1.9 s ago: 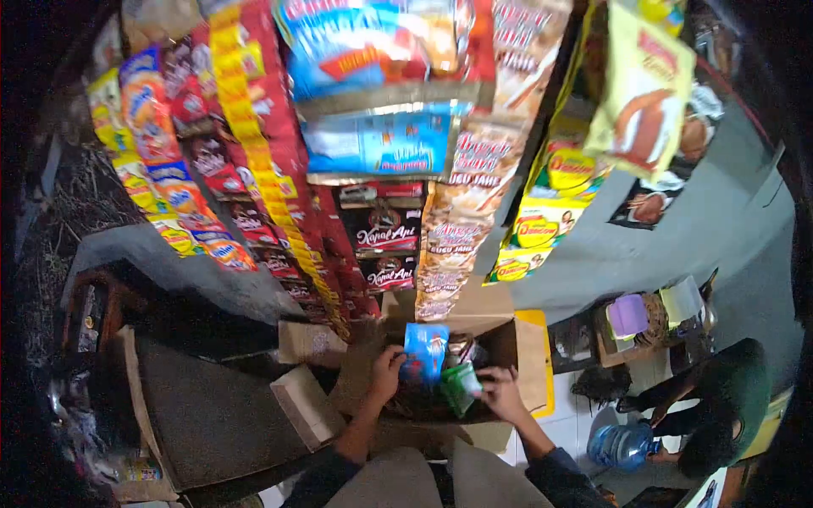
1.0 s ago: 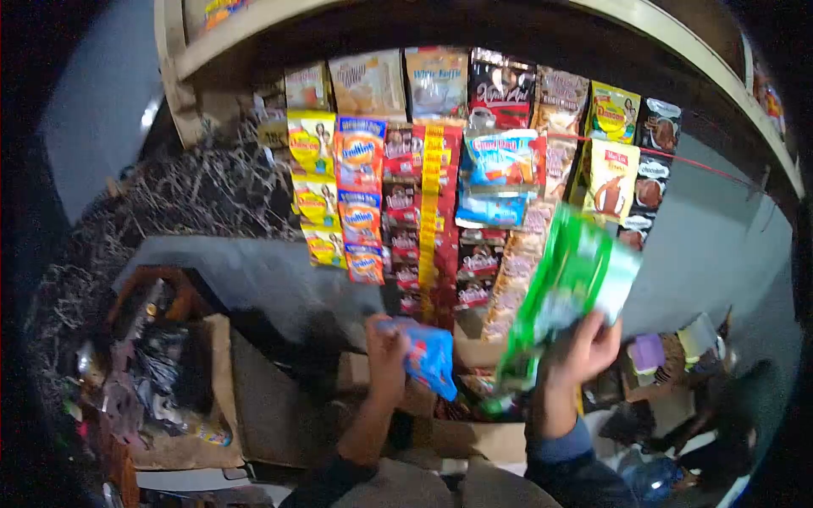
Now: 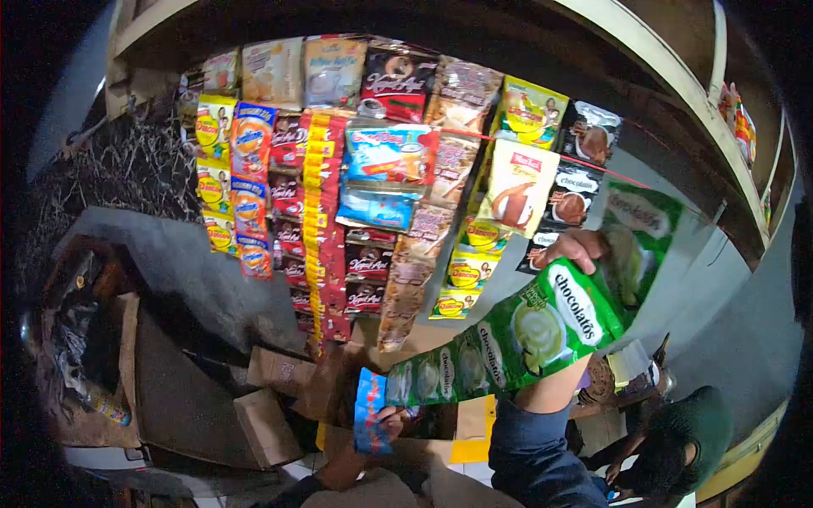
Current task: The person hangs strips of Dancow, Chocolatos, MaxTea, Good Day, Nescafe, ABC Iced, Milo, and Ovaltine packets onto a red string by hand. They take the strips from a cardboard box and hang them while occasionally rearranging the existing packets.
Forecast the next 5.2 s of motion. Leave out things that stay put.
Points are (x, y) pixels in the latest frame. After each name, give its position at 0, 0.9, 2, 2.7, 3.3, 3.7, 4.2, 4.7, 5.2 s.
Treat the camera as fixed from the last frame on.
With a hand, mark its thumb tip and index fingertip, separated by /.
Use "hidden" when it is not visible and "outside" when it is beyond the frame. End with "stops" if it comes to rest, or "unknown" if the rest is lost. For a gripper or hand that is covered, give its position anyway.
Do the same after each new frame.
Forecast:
green Chocolatos sachet strip: (533, 328) (511, 344) (477, 269) (466, 299) (536, 238) (529, 205) (578, 221) (630, 234) (584, 242)
blue Nescafe sachet strip: (371, 411) (495, 385) (452, 311) (412, 308) (456, 327) (460, 141) (502, 128) (534, 151) (523, 143)
pale yellow MaxTea packet: (520, 187) (520, 187) (515, 189) (579, 201) (584, 208) (584, 208) (631, 211) (651, 218) (651, 218)
left hand: (345, 449)/(377, 450) (494, 338)/(494, 324) (421, 262)/(426, 254) (399, 240)/(410, 243) (474, 289)/(469, 304) (501, 60)/(516, 73) (504, 92)/(536, 110) (548, 105)/(546, 125) (532, 101)/(531, 108)
right hand: (610, 244)/(606, 248) (479, 329)/(457, 318) (553, 156)/(560, 147) (607, 190)/(616, 172) (572, 133)/(560, 114) (540, 141)/(544, 136) (632, 186)/(636, 188) (642, 179)/(633, 168) (589, 133)/(597, 144)

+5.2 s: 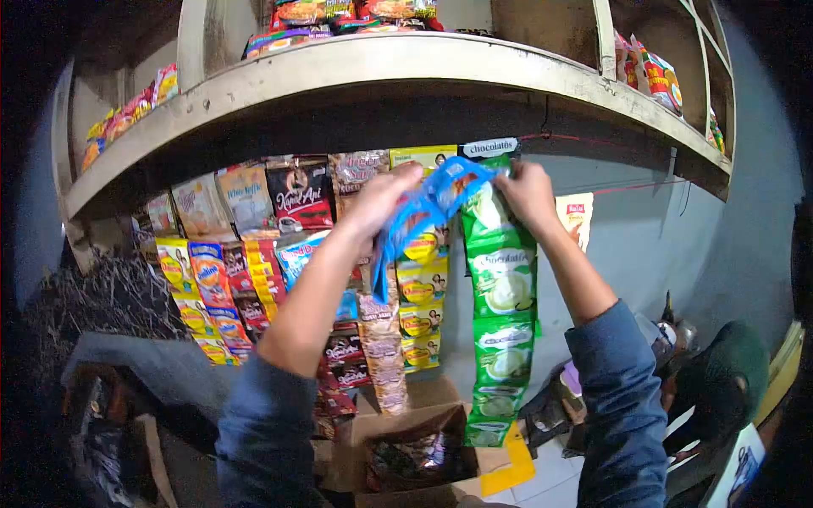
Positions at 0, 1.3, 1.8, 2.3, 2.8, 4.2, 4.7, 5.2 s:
green Chocolatos sachet strip: (503, 292) (491, 300) (485, 311) stops
blue Nescafe sachet strip: (426, 213) (466, 243) (474, 276) (480, 297) (478, 373) (380, 251) (385, 252) (393, 286)
left hand: (418, 172)/(425, 173) (466, 200)/(454, 210) (460, 247)/(451, 253) (460, 354)/(450, 338) (394, 337)/(398, 327) (366, 219)/(371, 215) (367, 214)/(372, 218) (370, 280)/(367, 289)
right hand: (491, 171)/(506, 175) (508, 203)/(511, 194) (498, 263)/(501, 243) (517, 250)/(520, 234) (558, 387)/(558, 385) (408, 194)/(402, 187) (416, 208)/(421, 207) (420, 229)/(417, 225)

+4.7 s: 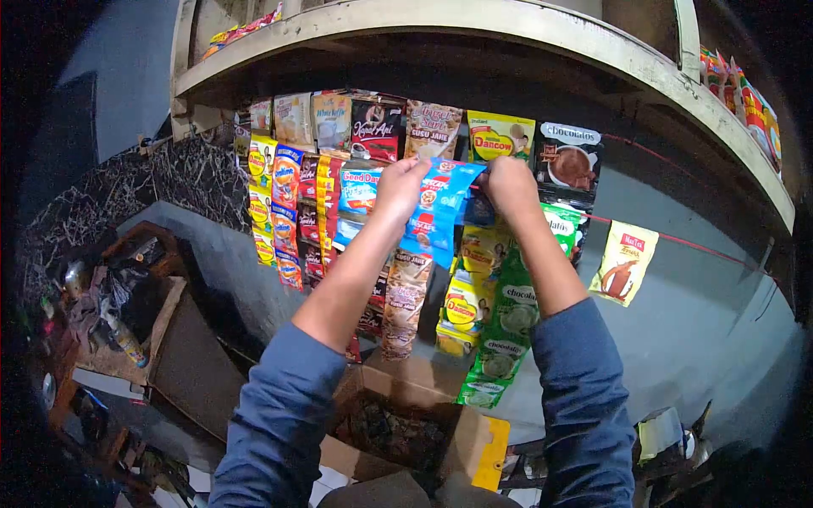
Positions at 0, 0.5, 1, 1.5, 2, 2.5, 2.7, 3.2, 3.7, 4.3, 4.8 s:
blue Nescafe sachet strip: (438, 206) (434, 240) (441, 232) stops
blue Good Day Freeze sachet strip: (358, 206) (358, 206) (375, 208) (386, 178) (375, 224) (402, 235) (398, 226) (382, 220) stops
left hand: (429, 160)/(434, 167) (415, 226)/(411, 236) (368, 189)/(352, 198) (363, 130)/(371, 137) (360, 240)/(353, 236) (417, 195)/(408, 168) (406, 197)/(398, 170) (355, 414)/(352, 403) (384, 430)/(390, 423) (366, 442)/(364, 440) (393, 406)/(397, 397)
right hand: (483, 176)/(489, 178) (475, 192)/(475, 189) (480, 203)/(481, 190) (482, 210)/(485, 192) (485, 209)/(486, 188) (479, 207)/(481, 191) (467, 216)/(468, 188) (408, 444)/(411, 437) (419, 438)/(421, 436) (398, 425)/(405, 420) (399, 427)/(401, 431)

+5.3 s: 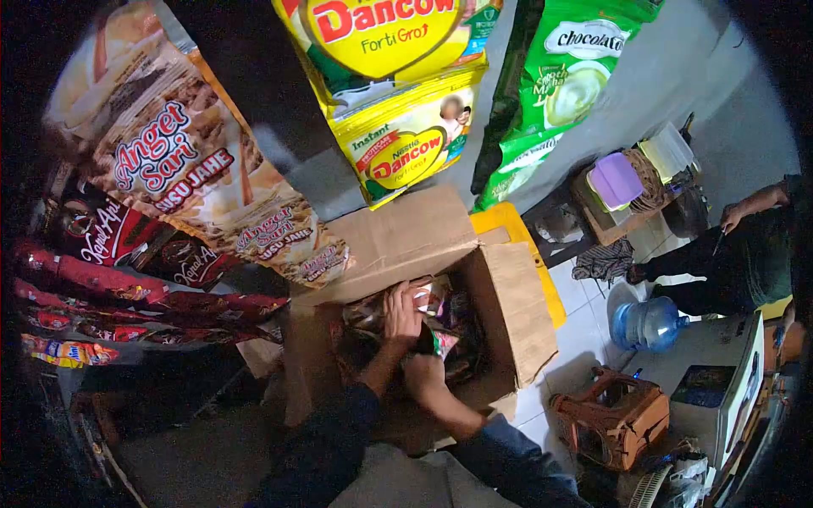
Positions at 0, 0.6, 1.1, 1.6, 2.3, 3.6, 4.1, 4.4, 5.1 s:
Good Day Cappuccino sachet strip: (440, 343) (431, 336) outside hidden hidden hidden hidden hidden hidden
red Good Day Mocacinno sachet strip: hidden (372, 324) (288, 484) outside hidden outside outside outside hidden
left hand: (416, 306)/(411, 288) (353, 338)/(351, 326) (216, 468)/(220, 449) outside unknown
right hand: (410, 371)/(412, 374) (413, 359)/(420, 361) outside unknown

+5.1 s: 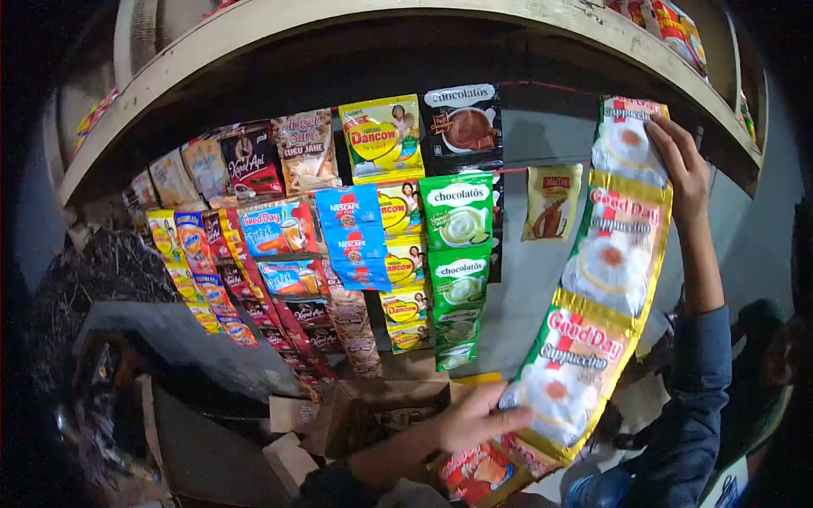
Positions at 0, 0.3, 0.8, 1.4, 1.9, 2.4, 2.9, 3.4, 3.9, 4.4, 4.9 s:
Good Day Cappuccino sachet strip: (603, 286) (602, 215) (615, 201) (612, 195) (631, 150) (635, 151) (612, 162) (586, 206) (590, 186) (584, 211) (559, 162)
red Good Day Mocacinno sachet strip: (480, 470) (583, 309) (577, 148) (558, 147) (557, 147) (574, 129) (579, 170) (562, 204) (571, 180) (557, 200) (569, 214)
left hand: (531, 418)/(542, 405) (606, 220)/(610, 208) (593, 78)/(601, 97) (564, 71)/(566, 78) (557, 72)/(567, 79) (566, 73)/(581, 79) (589, 93)/(593, 96) (594, 130)/(576, 119) (580, 103)/(569, 104) (573, 117)/(566, 119) (562, 123)/(541, 112)
right hand: (661, 149)/(653, 124) (622, 81)/(619, 67) (633, 197)/(607, 201) (628, 294)/(622, 280) (672, 140)/(665, 135) (654, 178)/(642, 150) (637, 143)/(631, 135) (595, 95)/(592, 102) (600, 65)/(607, 48) (589, 125)/(610, 136) (551, 152)/(557, 138)

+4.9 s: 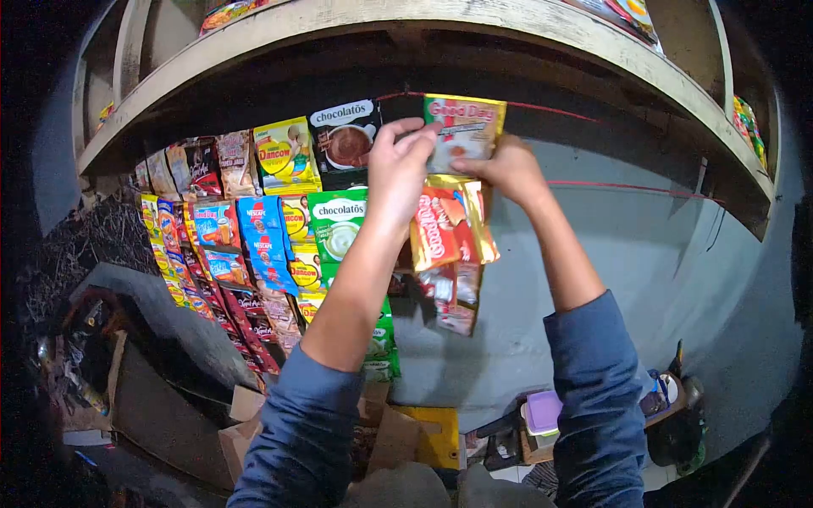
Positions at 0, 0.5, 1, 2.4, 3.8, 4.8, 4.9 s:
Good Day Cappuccino sachet strip: (460, 178) (203, 163) stops
red Good Day Mocacinno sachet strip: (448, 235) (474, 283) (412, 379) (119, 292) (126, 181) (131, 205) (129, 204)
short yellow Dancow sachet strip: (154, 248) (154, 248) (154, 248) (154, 248) (154, 248) (136, 237) (127, 235)
left hand: (432, 129)/(421, 120) (477, 189)/(468, 171) (388, 423)/(392, 408) (106, 267)/(117, 259) (107, 171)/(111, 165) (125, 190)/(123, 179) (124, 195)/(121, 183)
right hand: (458, 167)/(482, 154) (488, 270)/(481, 261) (433, 332)/(440, 331) (116, 267)/(113, 254) (142, 172)/(152, 161) (143, 209)/(157, 208) (134, 192)/(144, 191)

